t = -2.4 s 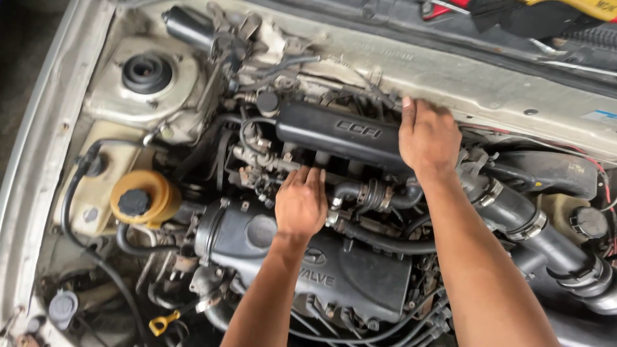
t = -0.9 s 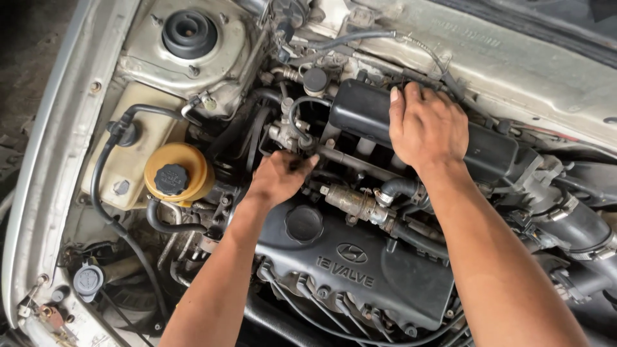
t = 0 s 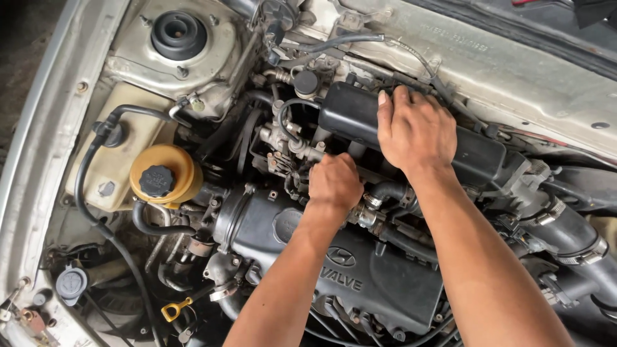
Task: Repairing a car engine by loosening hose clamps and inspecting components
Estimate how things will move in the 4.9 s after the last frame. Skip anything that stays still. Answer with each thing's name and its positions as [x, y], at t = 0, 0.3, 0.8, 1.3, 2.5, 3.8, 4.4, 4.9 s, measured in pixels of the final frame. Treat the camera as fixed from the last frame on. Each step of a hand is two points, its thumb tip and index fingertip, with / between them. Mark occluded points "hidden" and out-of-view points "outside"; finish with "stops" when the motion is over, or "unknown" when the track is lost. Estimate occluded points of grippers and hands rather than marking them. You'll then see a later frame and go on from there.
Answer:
left hand: [350, 173]/[350, 180] [350, 174]/[348, 175] [353, 184]/[345, 189] [308, 129]/[298, 135] [378, 188]/[374, 185] [400, 227]/[386, 189] [397, 225]/[384, 189] [395, 224]/[384, 189]
right hand: [381, 99]/[399, 107] [381, 102]/[399, 108] [382, 101]/[401, 103] [383, 99]/[401, 108] [382, 103]/[401, 106] [418, 233]/[414, 215] [412, 212]/[407, 197] [410, 213]/[409, 195]

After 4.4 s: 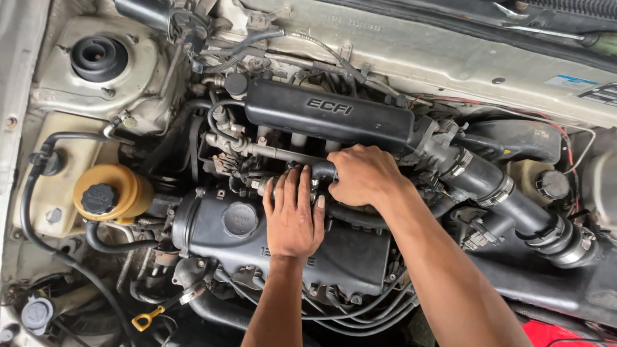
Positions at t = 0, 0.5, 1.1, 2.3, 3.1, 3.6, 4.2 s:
right hand: [335, 183]/[333, 171] [329, 184]/[333, 169] [381, 203]/[376, 194] [435, 204]/[452, 195] [400, 212]/[410, 200] [359, 89]/[382, 60] [338, 96]/[356, 98]

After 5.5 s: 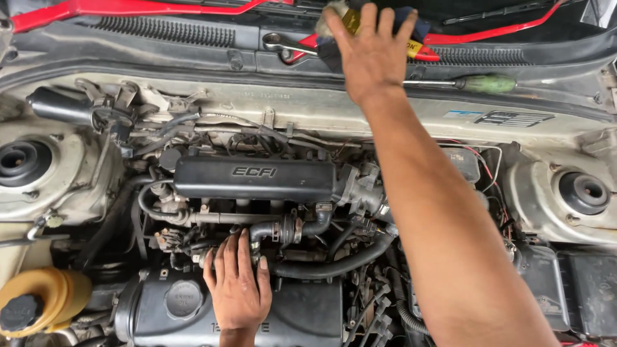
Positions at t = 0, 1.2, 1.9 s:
bundle of dark cloth, yellow brush and wrench: [359, 40] outside outside
left hand: [263, 262]/[243, 232] outside/[286, 312] outside
right hand: [367, 70]/[330, 13] outside outside

